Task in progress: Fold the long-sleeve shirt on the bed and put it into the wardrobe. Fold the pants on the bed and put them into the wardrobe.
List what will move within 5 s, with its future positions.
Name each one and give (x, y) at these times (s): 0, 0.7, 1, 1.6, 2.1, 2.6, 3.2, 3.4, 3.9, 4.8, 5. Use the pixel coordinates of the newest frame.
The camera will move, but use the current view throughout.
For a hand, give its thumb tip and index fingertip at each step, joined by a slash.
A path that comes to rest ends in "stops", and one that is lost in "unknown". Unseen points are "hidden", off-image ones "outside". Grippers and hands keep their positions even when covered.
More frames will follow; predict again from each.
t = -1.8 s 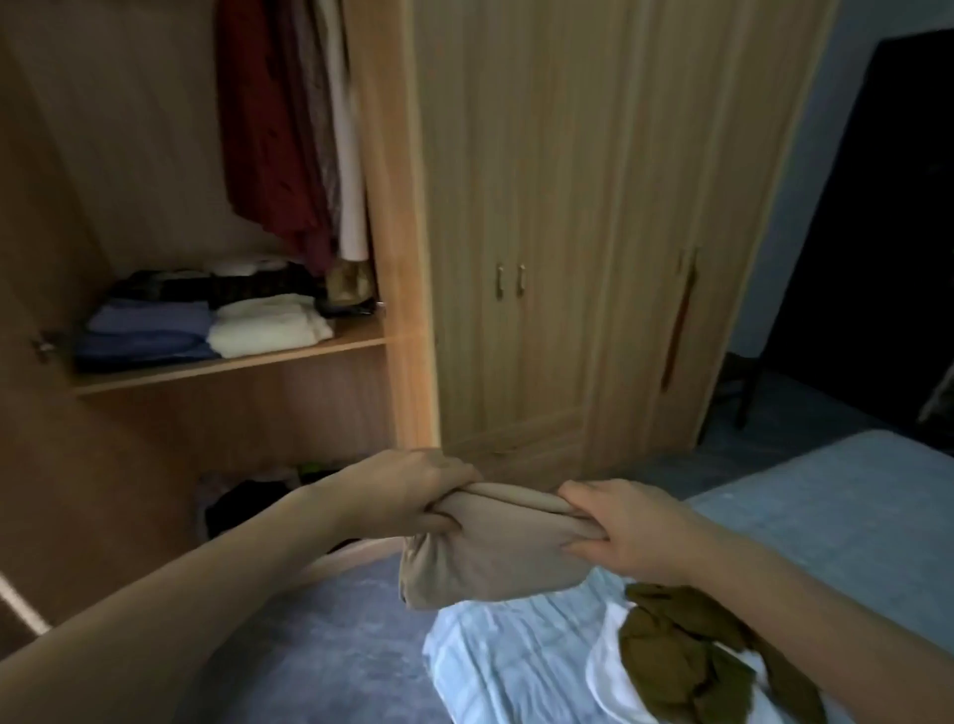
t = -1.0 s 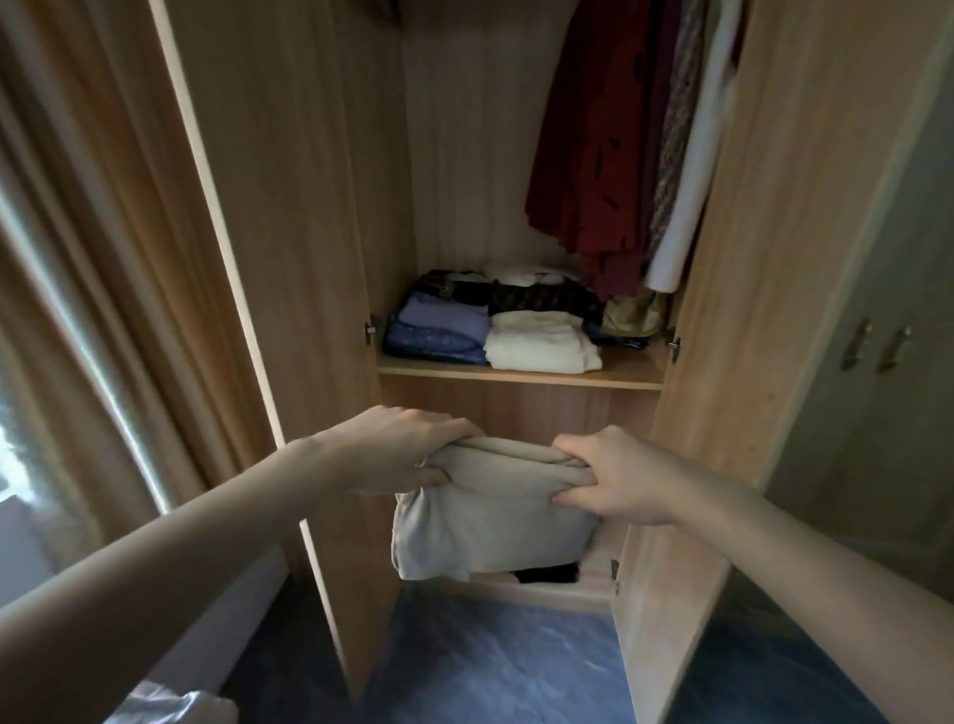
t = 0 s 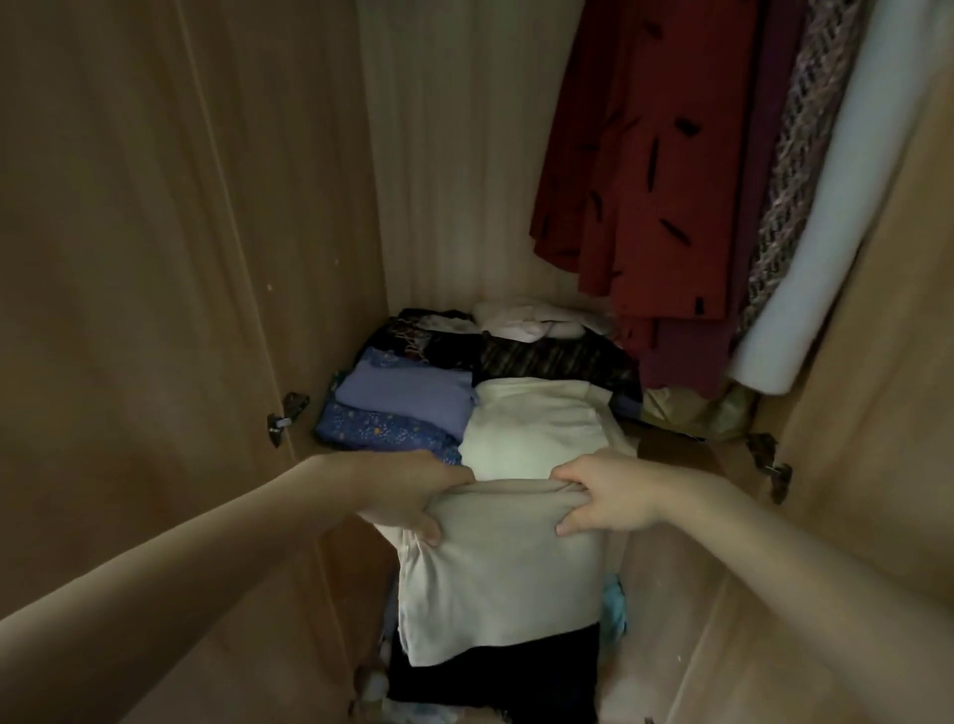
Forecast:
beige long-sleeve shirt: (501, 567) (533, 383) (535, 398) (540, 407) (540, 394) (534, 404) (534, 404) (534, 404) (534, 404) hidden hidden
left hand: (444, 539)/(477, 486) (492, 422)/(506, 411) (511, 415)/(523, 410) (531, 403)/(540, 390) (526, 390)/(526, 379) (581, 444)/(571, 416) (651, 475)/(651, 432) (677, 500)/(688, 454) outside/(833, 671) unknown
right hand: (551, 532)/(558, 511) (587, 424)/(557, 383) (569, 418)/(558, 402) (545, 395)/(560, 387) (554, 392)/(565, 373) (611, 434)/(631, 408) (672, 492)/(698, 453) (700, 523)/(734, 486) outside unknown

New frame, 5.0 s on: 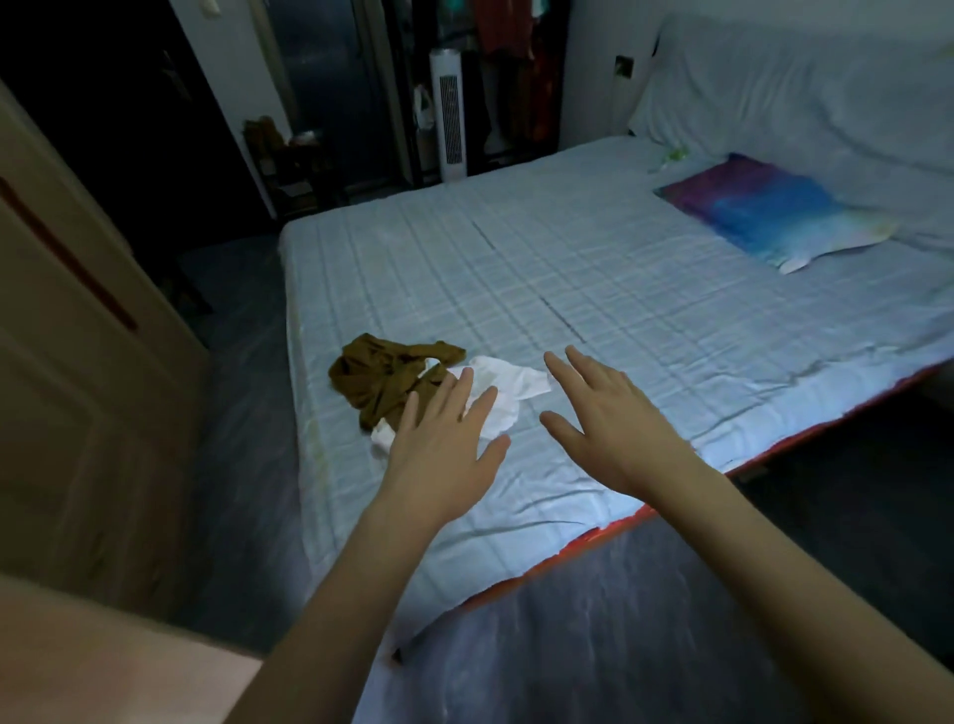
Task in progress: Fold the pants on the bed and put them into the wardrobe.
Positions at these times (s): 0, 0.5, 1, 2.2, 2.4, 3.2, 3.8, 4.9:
olive-brown pants: (385, 375) (385, 375) (385, 375) (394, 378) (396, 378) (458, 363) (510, 368) (570, 244)
left hand: (505, 426)/(492, 375) (520, 370)/(506, 340) (457, 312)/(444, 291) unknown
right hand: (542, 411)/(550, 352) (546, 353)/(543, 305) (479, 279)/(471, 245) unknown

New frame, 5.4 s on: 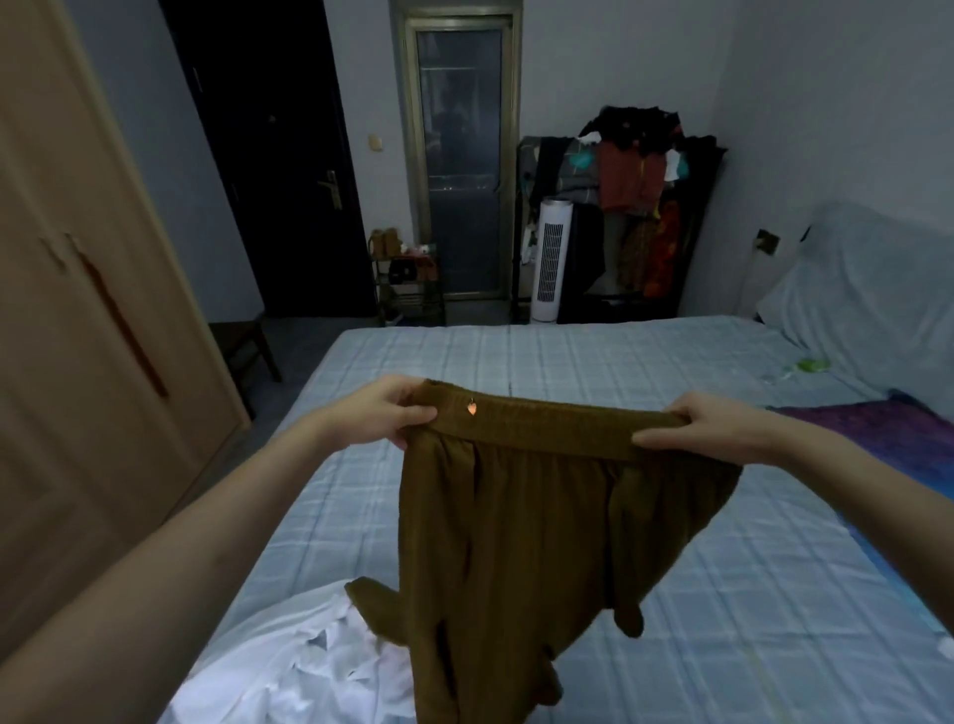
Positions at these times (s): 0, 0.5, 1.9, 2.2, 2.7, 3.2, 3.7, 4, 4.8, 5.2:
olive-brown pants: (522, 545) (490, 449) (517, 573) (513, 483) (539, 265) (562, 450) (555, 662) (552, 662) (598, 635) (607, 632)
left hand: (433, 411)/(447, 408) (475, 325)/(470, 321) (430, 537)/(424, 534) (447, 430)/(445, 435) (478, 173)/(489, 155) (473, 507)/(503, 498) outside outside (623, 709)/(622, 649) (638, 717)/(635, 685)
right hand: (635, 435)/(654, 450) (619, 348)/(633, 348) (617, 561)/(605, 559) (577, 457)/(578, 454) (658, 161)/(646, 157) (708, 501)/(675, 472) outside outside outside outside

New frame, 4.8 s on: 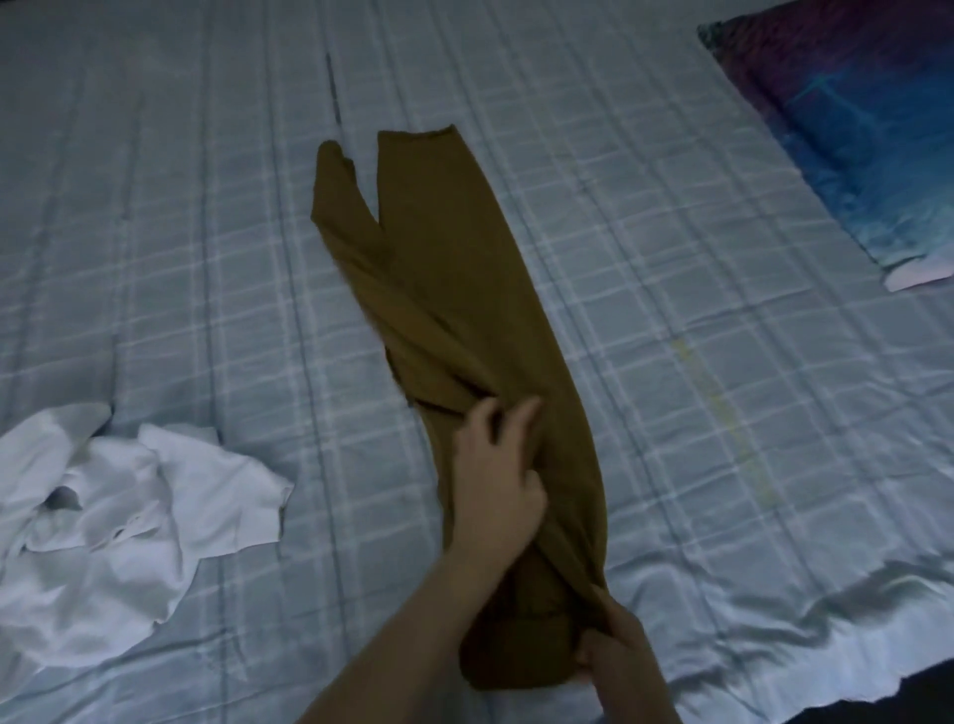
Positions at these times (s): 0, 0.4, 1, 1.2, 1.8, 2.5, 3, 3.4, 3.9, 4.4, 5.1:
olive-brown pants: (484, 381) (500, 372) (449, 333) (451, 304) (439, 260) (448, 259) (458, 287) (465, 314) (485, 377) (493, 388) (490, 432)
left hand: (524, 465)/(519, 392) (547, 465)/(541, 425) (356, 284)/(370, 279) (360, 241)/(381, 221) (367, 180)/(354, 173) (373, 148)/(367, 138) (420, 223)/(419, 194) (429, 398)/(447, 367) (496, 543)/(516, 493) (465, 677)/(514, 597) (476, 542)/(514, 534)
right hand: (564, 642)/(569, 606) (564, 636)/(559, 596) (421, 260)/(412, 243) (382, 247)/(392, 225) (409, 188)/(411, 176) (459, 123)/(464, 112) (443, 197)/(448, 172) (501, 403)/(495, 372) (540, 501)/(527, 462) (575, 690)/(542, 605) (578, 634)/(563, 634)

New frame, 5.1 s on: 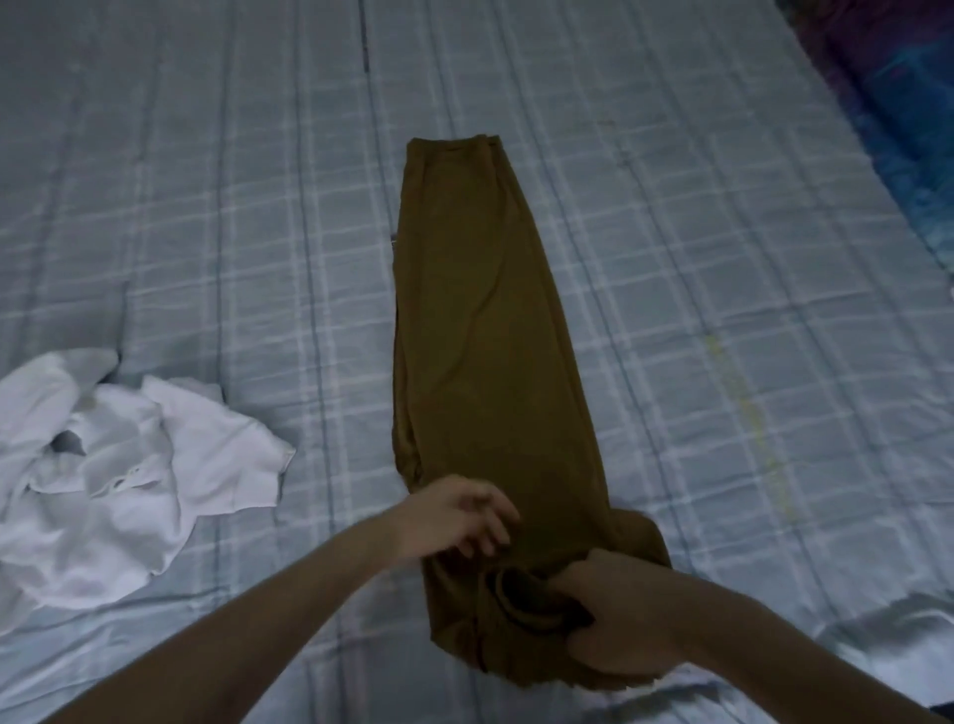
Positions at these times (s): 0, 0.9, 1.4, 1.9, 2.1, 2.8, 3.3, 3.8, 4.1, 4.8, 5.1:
olive-brown pants: (499, 418) (479, 296) (479, 279) (465, 290) (461, 274) (473, 274) (467, 476) (470, 397) (471, 403) (466, 404) (435, 317)
left hand: (475, 530)/(515, 526) (416, 408)/(432, 395) unknown
right hand: (573, 639)/(557, 637) (477, 169)/(463, 177) (460, 157)/(459, 156) (461, 250)/(460, 226) (466, 241)/(475, 210) (564, 389)/(553, 380) (563, 605)/(561, 610) (540, 319)/(535, 318) (492, 349)/(474, 289) (485, 359)/(483, 334) (475, 328)/(480, 298)

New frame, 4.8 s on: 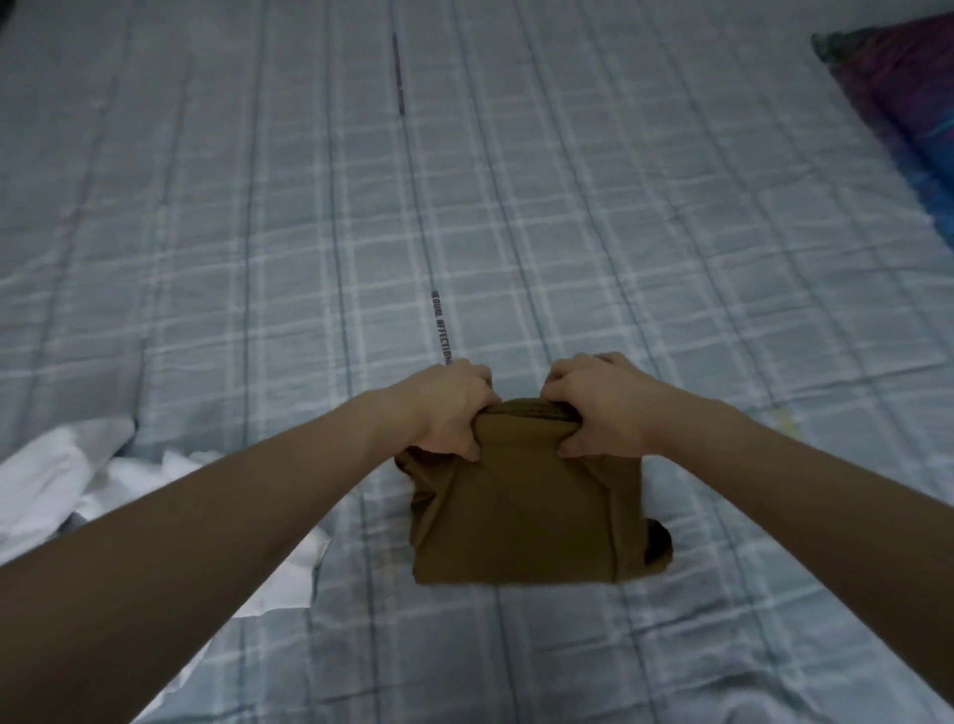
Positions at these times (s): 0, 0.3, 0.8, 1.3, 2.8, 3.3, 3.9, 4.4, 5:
olive-brown pants: (529, 497) (526, 428) hidden hidden hidden hidden hidden hidden hidden
left hand: (487, 453)/(495, 423) (472, 421)/(488, 387) unknown
right hand: (553, 448)/(547, 416) (578, 448)/(582, 410) unknown

